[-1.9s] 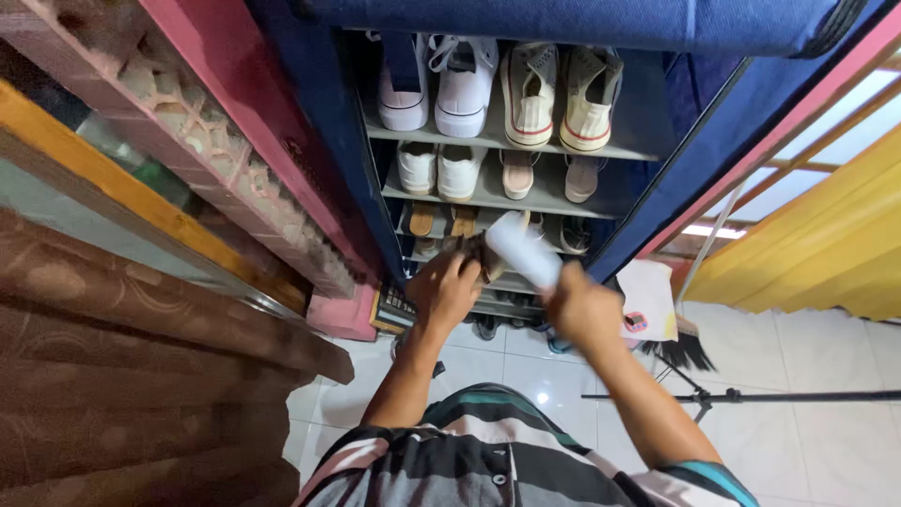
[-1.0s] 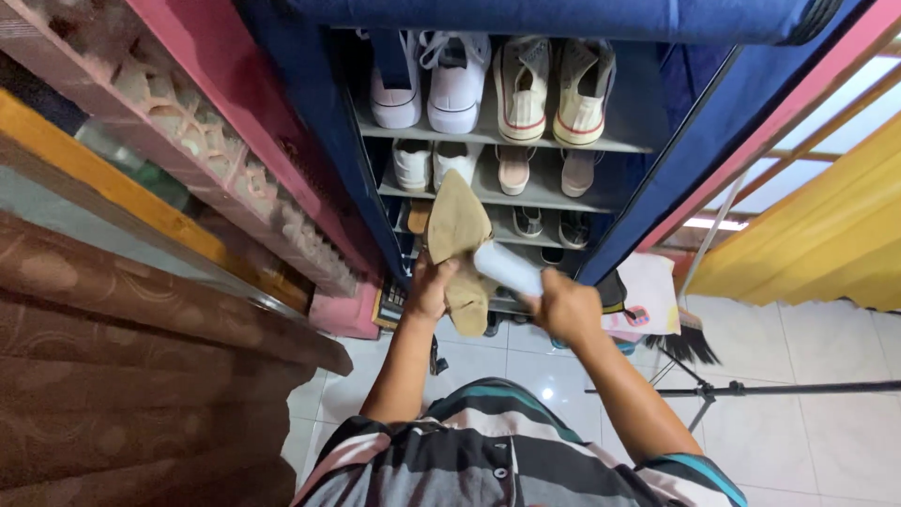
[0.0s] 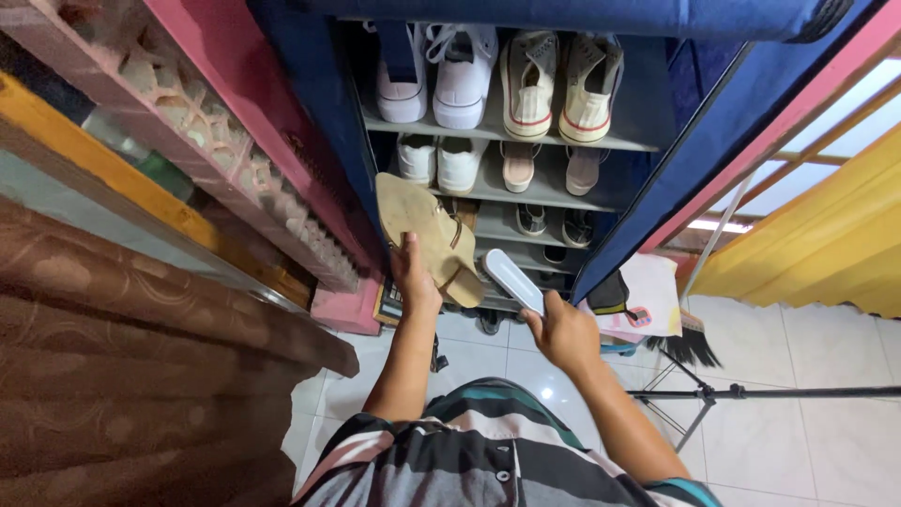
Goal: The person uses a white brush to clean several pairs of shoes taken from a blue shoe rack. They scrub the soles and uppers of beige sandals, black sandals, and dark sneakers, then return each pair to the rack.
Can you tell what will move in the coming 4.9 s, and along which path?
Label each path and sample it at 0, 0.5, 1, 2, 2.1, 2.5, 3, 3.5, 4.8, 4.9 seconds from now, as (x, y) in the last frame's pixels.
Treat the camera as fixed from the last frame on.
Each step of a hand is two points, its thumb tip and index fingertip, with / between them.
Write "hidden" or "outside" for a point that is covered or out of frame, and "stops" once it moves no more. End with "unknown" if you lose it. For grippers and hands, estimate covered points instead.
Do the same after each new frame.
white shoe brush: (517, 284) (489, 297) (492, 299) (538, 259) (546, 260) (462, 293) (476, 270) (489, 266) (486, 262) (485, 272)
beige pointed-toe sandal: (429, 239) (416, 230) (429, 234) (467, 272) (489, 277) (472, 262) (453, 251) (452, 246) (443, 249) (437, 251)
left hand: (412, 236)/(406, 222) (399, 229)/(396, 222) (406, 236)/(410, 222) (436, 247)/(469, 243) (464, 255)/(482, 245) (438, 253)/(490, 254) (443, 257)/(465, 242) (447, 255)/(449, 241) (434, 254)/(432, 240) (426, 253)/(430, 239)
right hand: (520, 314)/(546, 312) (493, 318)/(516, 313) (500, 319)/(520, 311) (522, 292)/(515, 295) (509, 292)/(508, 286) (490, 320)/(498, 309) (488, 301)/(499, 270) (494, 301)/(508, 271) (499, 293)/(503, 263) (502, 301)/(504, 271)

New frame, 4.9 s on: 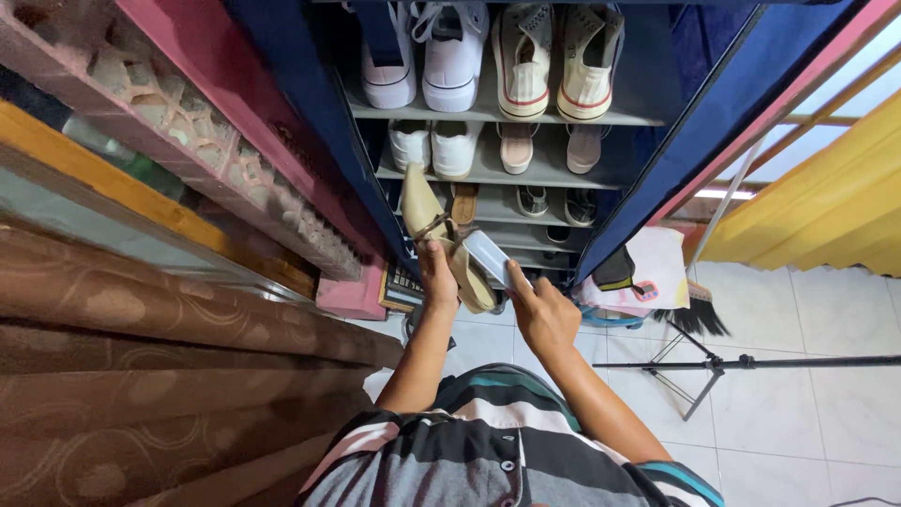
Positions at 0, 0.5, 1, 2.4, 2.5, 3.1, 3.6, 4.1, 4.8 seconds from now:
white shoe brush: (493, 261) (494, 267) (491, 253) (489, 249) (486, 265) (494, 250) (489, 266) (582, 224) (606, 233)
beige pointed-toe sandal: (442, 239) (430, 237) (452, 243) (453, 241) (436, 235) (467, 272) (480, 285) (495, 264) (538, 263)
left hand: (431, 243)/(434, 227) (417, 255)/(433, 221) (455, 254)/(438, 234) (450, 253)/(449, 236) (426, 250)/(434, 232) (427, 254)/(491, 255) (441, 260)/(508, 270) (502, 281)/(485, 238) (541, 293)/(508, 246)
right hand: (511, 289)/(513, 259) (508, 302)/(511, 268) (518, 284)/(495, 256) (510, 290)/(496, 261) (512, 296)/(499, 265) (526, 277)/(516, 248) (527, 287)/(512, 262) (594, 263)/(603, 232) (613, 274)/(626, 239)

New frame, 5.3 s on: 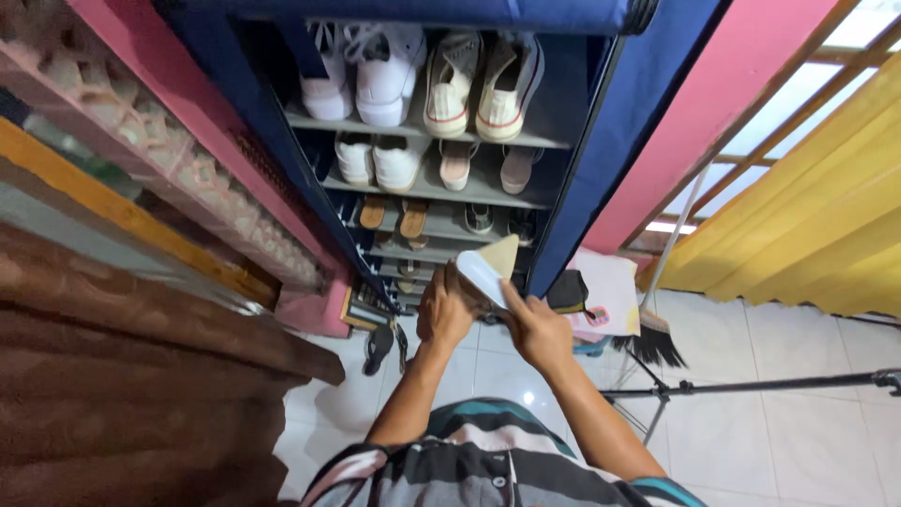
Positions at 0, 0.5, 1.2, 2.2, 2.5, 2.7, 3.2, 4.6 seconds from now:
white shoe brush: (484, 280) (546, 247) (555, 243) (498, 291) (497, 288) (482, 303) (476, 305) (365, 267)
beige pointed-toe sandal: (491, 265) (490, 277) (477, 278) (454, 298) (452, 307) (442, 296) (382, 267) (359, 227)
left hand: (484, 305)/(449, 258) (489, 304)/(462, 258) (486, 304)/(446, 259) (429, 279)/(460, 266) (430, 279)/(465, 283) (418, 266)/(453, 265) (372, 252)/(403, 239) (334, 219)/(335, 218)
right hand: (505, 315)/(504, 281) (552, 283)/(563, 251) (561, 280)/(573, 249) (512, 321)/(518, 283) (509, 319)/(515, 282) (496, 336)/(504, 298) (488, 338)/(495, 300) (379, 297)/(379, 261)

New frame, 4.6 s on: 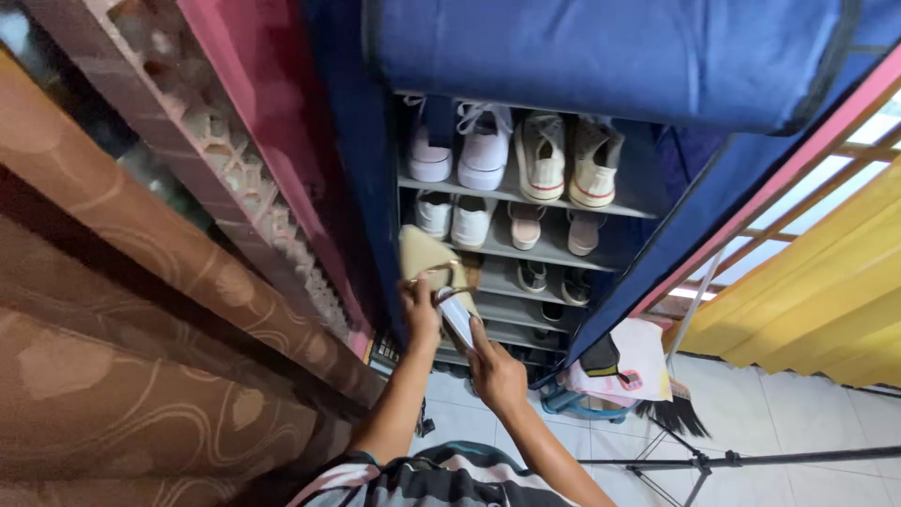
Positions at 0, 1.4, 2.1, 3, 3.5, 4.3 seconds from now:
white shoe brush: (459, 323) (438, 318) (458, 337) (497, 335) (541, 330) (570, 321)
beige pointed-toe sandal: (438, 282) (431, 286) (413, 283) (433, 275) (492, 291) (527, 286)
left hand: (418, 274)/(412, 272) (404, 301)/(445, 294) (404, 289)/(426, 286) (429, 281)/(454, 278) (483, 299)/(493, 288) (517, 298)/(532, 290)
right hand: (470, 354)/(476, 318) (431, 348)/(450, 313) (455, 368)/(482, 333) (509, 368)/(518, 331) (548, 367)/(563, 330) (578, 356)/(589, 318)

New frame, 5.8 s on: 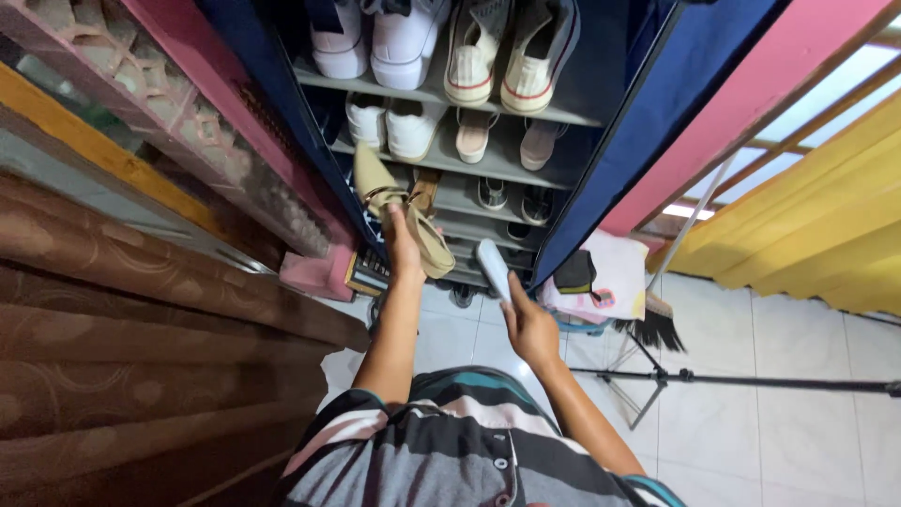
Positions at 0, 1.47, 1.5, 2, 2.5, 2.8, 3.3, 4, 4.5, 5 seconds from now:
white shoe brush: (496, 272) (430, 309) (430, 313) (431, 303) (450, 267) (452, 258) (427, 302) (410, 322) (419, 324) (419, 324)
beige pointed-toe sandal: (403, 213) (389, 290) (389, 292) (394, 276) (419, 257) (420, 255) (415, 267) stops
left hand: (390, 209)/(411, 204) (405, 323)/(409, 327) (404, 325)/(408, 329) (407, 312)/(409, 311) (427, 267)/(426, 267) (427, 260)/(429, 258) (396, 309)/(389, 310) (402, 322)/(408, 326) (412, 323)/(412, 334) (416, 328)/(415, 333)
right hand: (504, 306)/(512, 274) (408, 329)/(413, 334) (407, 331)/(412, 337) (411, 318)/(414, 317) (432, 273)/(438, 271) (436, 261)/(440, 258) (414, 313)/(419, 310) (404, 332)/(417, 327) (415, 337)/(423, 338) (414, 337)/(415, 338)

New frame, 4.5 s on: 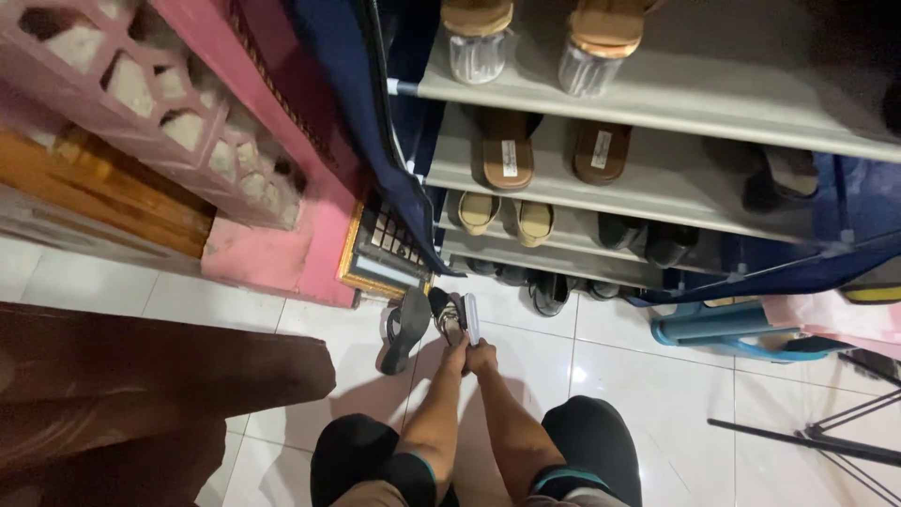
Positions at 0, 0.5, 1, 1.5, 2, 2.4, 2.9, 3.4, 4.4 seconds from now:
white shoe brush: (472, 320) (475, 320) (494, 305) (552, 390) hidden hidden hidden hidden hidden
black strappy sandal with cream insole: (448, 317) (449, 313) (456, 291) outside hidden hidden hidden hidden hidden
left hand: (469, 321)/(464, 338) (475, 332)/(471, 338) (489, 321)/(481, 332) (493, 439)/(505, 471) unknown
right hand: (465, 341)/(477, 342) (467, 343)/(467, 344) (473, 343)/(485, 342) (523, 471)/(520, 448) unknown

